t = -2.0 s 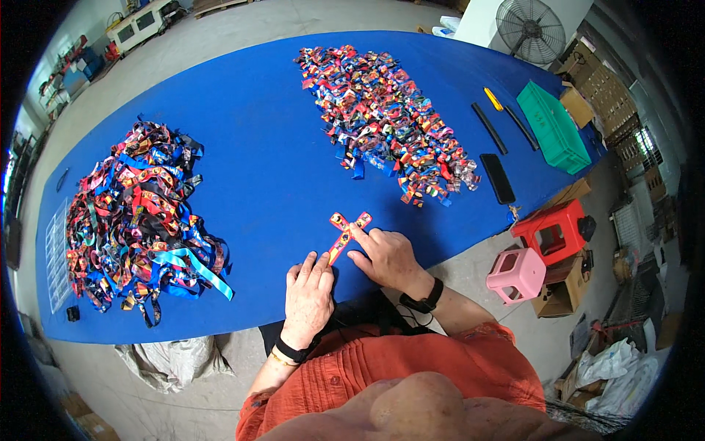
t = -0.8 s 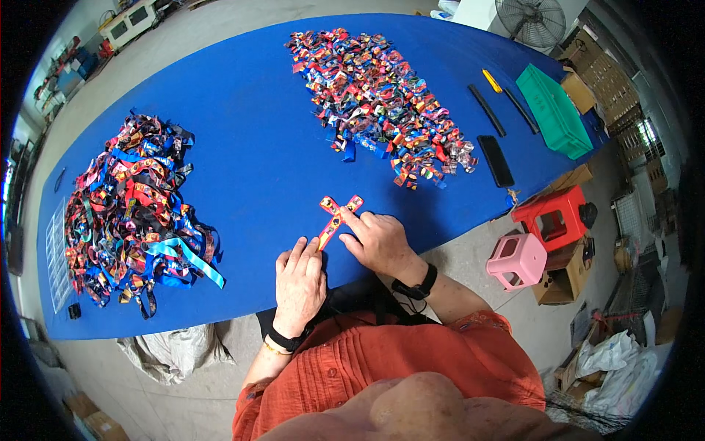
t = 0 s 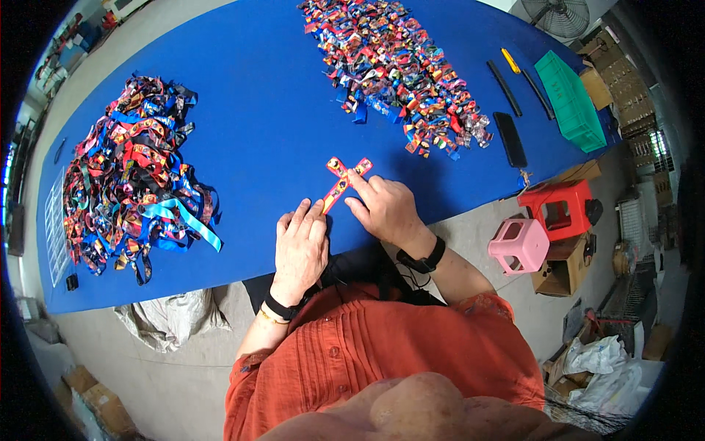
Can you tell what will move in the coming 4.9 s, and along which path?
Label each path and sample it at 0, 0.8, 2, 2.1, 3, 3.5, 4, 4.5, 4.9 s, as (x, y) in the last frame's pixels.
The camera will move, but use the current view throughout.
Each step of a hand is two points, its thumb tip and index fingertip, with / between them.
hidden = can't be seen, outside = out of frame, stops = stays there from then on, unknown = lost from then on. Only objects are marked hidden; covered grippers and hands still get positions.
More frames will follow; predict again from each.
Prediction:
right hand: (351, 203)/(353, 173) (351, 200)/(353, 170) (548, 330)/(563, 328) (551, 327)/(566, 326) (565, 301)/(571, 290) (552, 277)/(539, 286) (590, 297)/(619, 310) (453, 302)/(428, 310) (331, 154)/(323, 146)

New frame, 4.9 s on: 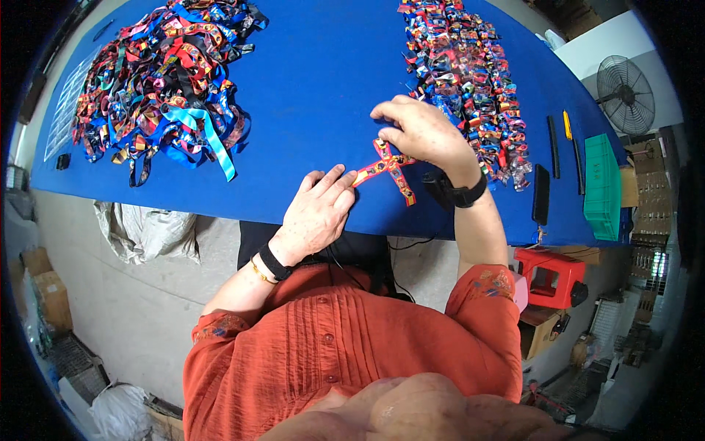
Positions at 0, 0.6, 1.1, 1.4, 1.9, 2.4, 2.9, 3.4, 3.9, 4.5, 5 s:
red patterned ribbon with crossed ends: (389, 163) (367, 164) (358, 164) (366, 170) (396, 169) (429, 131) (433, 112) stops
left hand: (344, 205)/(350, 192) (351, 178)/(341, 146) (367, 179)/(359, 170) (374, 186)/(363, 176) (381, 185)/(379, 170) (365, 187)/(369, 174) (364, 190)/(371, 181) stops
right hand: (383, 132)/(377, 122) (373, 148)/(377, 142) (377, 170)/(370, 145) (386, 182)/(385, 172) (415, 170)/(414, 162) (443, 129)/(443, 123) (444, 107)/(449, 103) (442, 101)/(444, 98) (441, 100)/(442, 96) (468, 109)/(472, 106) (456, 113)/(463, 108)

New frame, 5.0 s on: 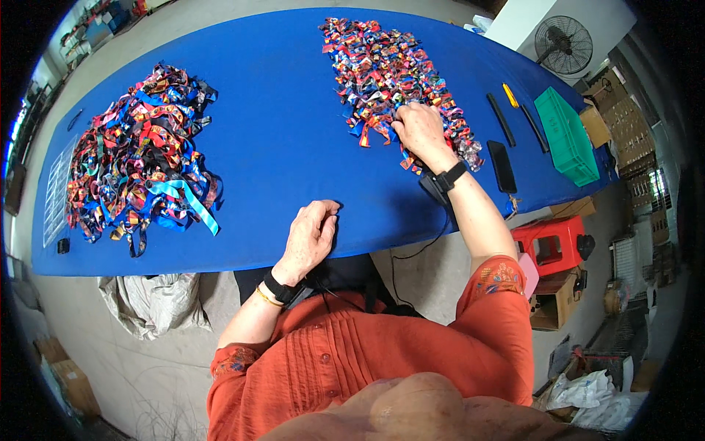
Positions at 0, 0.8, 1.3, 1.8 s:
right hand: (395, 124)/(401, 118) (394, 116)/(393, 111) (379, 119)/(374, 112) (358, 176)/(351, 160)

